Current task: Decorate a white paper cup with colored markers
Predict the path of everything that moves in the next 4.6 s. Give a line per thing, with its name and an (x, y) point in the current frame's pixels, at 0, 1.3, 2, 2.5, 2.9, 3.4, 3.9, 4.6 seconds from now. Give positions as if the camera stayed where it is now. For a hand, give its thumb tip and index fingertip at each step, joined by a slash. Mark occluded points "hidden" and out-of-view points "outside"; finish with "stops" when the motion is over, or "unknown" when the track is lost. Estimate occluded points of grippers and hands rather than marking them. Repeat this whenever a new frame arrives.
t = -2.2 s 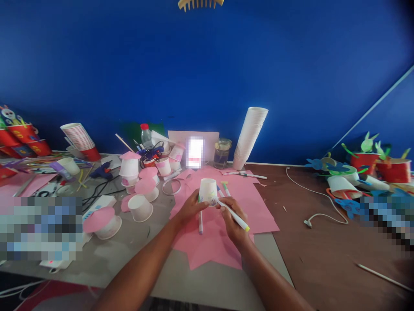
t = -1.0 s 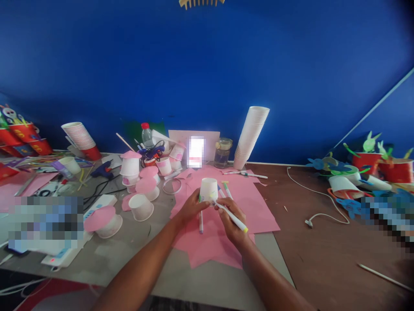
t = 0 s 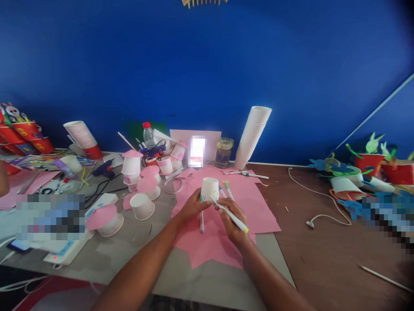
white paper cup with drawings: (210, 190) (211, 190) (205, 186) (204, 184) (207, 187) stops
yellow marker: (233, 217) (233, 217) (237, 211) (233, 208) (232, 210) (234, 209) (233, 209) (231, 211)
left hand: (213, 200)/(212, 188) (214, 201)/(212, 190) (205, 194)/(207, 186) (198, 188)/(209, 189) (204, 194)/(211, 188) (207, 199)/(211, 188) stops
right hand: (222, 208)/(217, 204) (221, 208)/(216, 203) (229, 200)/(225, 193) (224, 203)/(226, 191) (223, 205)/(224, 193) (224, 204)/(226, 192) (223, 204)/(224, 192) (221, 206)/(222, 194)

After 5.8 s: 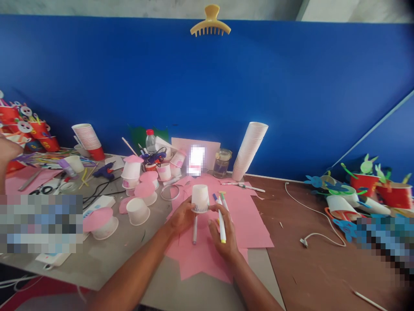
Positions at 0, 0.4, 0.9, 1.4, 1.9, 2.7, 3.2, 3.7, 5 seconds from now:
white paper cup with drawings: (200, 198) (201, 196) (200, 196) (191, 188) (191, 189) (196, 194) (200, 198) stops
yellow marker: (221, 225) (221, 228) (223, 228) (226, 216) (233, 207) (218, 228) (230, 215) (228, 221) (227, 222)
yellow marker cap: (219, 223) (219, 223) (219, 223) (219, 223) (219, 223) (222, 211) (224, 205) (211, 216) (207, 209)
left hand: (198, 204)/(204, 197) (199, 201)/(203, 198) (194, 196)/(202, 199) (186, 189)/(193, 193) (188, 191)/(191, 191) (199, 204)/(195, 193) (202, 209)/(198, 198) (213, 222)/(218, 211) (206, 209)/(210, 212)
right hand: (213, 220)/(213, 206) (211, 222)/(210, 208) (214, 223)/(215, 207) (220, 213)/(223, 201) (234, 207)/(236, 202) (224, 221)/(216, 216) (224, 209)/(229, 203) (214, 216)/(216, 208) (218, 215)/(216, 216)

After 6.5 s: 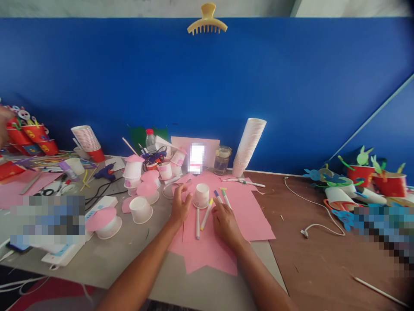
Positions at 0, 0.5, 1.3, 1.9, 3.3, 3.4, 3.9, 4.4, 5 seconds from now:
white paper cup with drawings: (202, 195) (201, 195) (186, 184) (208, 192) (217, 194) (216, 194) (211, 197) stops
yellow marker: (206, 214) (206, 214) (199, 215) (183, 207) stops
yellow marker cap: (211, 202) (211, 202) (201, 203) hidden (192, 199) stops
light blue marker: (198, 223) (198, 223) (195, 220) (176, 209) stops
purple marker: (218, 197) (221, 201) (203, 207) (187, 208) stops
green marker: (226, 199) (226, 198) (206, 207) (180, 218) stops
left hand: (190, 191)/(188, 186) (204, 205)/(193, 184) (190, 190)/(183, 181) (205, 205)/(199, 186) (209, 209)/(208, 199) (213, 211)/(209, 197) (215, 211)/(211, 196) (214, 213)/(211, 198) (211, 212)/(211, 201)
right hand: (218, 215)/(211, 199) (225, 211)/(227, 199) (204, 218)/(204, 207) (216, 211)/(215, 204) (225, 198)/(225, 199) (223, 199)/(223, 198) (218, 201)/(218, 201) (217, 202)/(215, 202) (215, 207)/(215, 203)

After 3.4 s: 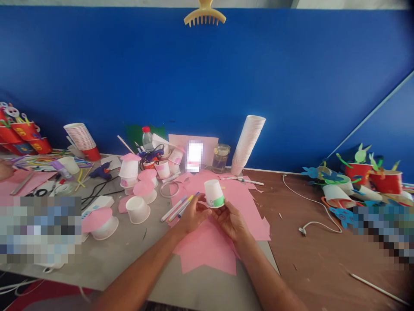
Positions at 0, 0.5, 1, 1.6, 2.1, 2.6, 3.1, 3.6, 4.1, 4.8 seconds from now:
white paper cup with drawings: (214, 194) (210, 196) (209, 197) (207, 197) (213, 195) (214, 197) (216, 201) (221, 200) (218, 201) (229, 198)
yellow marker: (180, 208) (180, 208) (180, 208) (180, 208) (180, 208) (180, 208) (180, 208) (165, 205) (158, 204) (165, 201)
light blue marker: (173, 209) (173, 209) (173, 209) (173, 209) (173, 209) (173, 209) (173, 209) (166, 216) (154, 208) (160, 205)
purple marker: (185, 207) (185, 207) (185, 207) (185, 207) (185, 207) (185, 207) (185, 207) (195, 197) (179, 188) (176, 201)
green marker: (177, 219) (177, 219) (177, 219) (177, 219) (177, 219) (177, 219) (177, 219) (194, 204) (179, 192) (176, 206)
left hand: (211, 210)/(208, 196) (213, 211)/(210, 195) (213, 213)/(209, 197) (210, 211)/(209, 200) (211, 209)/(211, 197) (212, 211)/(212, 195) (213, 215)/(206, 195) (192, 206)/(194, 195) (174, 198)/(179, 185) (211, 222)/(211, 225)
right hand: (221, 198)/(222, 197) (217, 200)/(217, 200) (215, 201)/(214, 201) (214, 207)/(214, 202) (214, 205)/(214, 200) (214, 205)/(214, 198) (214, 206)/(215, 194) (216, 203)/(222, 195) (213, 206)/(220, 197) (225, 200)/(231, 198)

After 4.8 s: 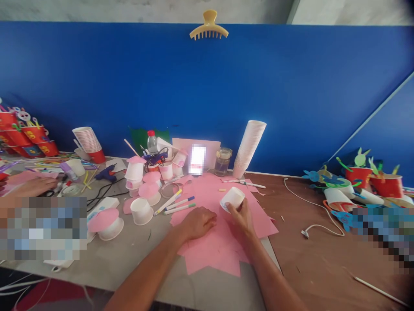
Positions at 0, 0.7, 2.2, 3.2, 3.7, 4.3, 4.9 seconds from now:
white paper cup with drawings: (232, 200) (220, 206) (226, 200) (195, 185) stops
green marker: (180, 208) (169, 212) (173, 210) stops
left hand: (214, 224)/(215, 227) (192, 205)/(198, 200) (213, 230)/(214, 219) (216, 233)/(216, 215) (214, 228)/(212, 216) stops
right hand: (228, 203)/(234, 200) (217, 210)/(219, 203) (224, 205)/(231, 194) (195, 191)/(200, 184) (223, 205)/(228, 195) (221, 205)/(215, 204) (208, 186)/(206, 184)

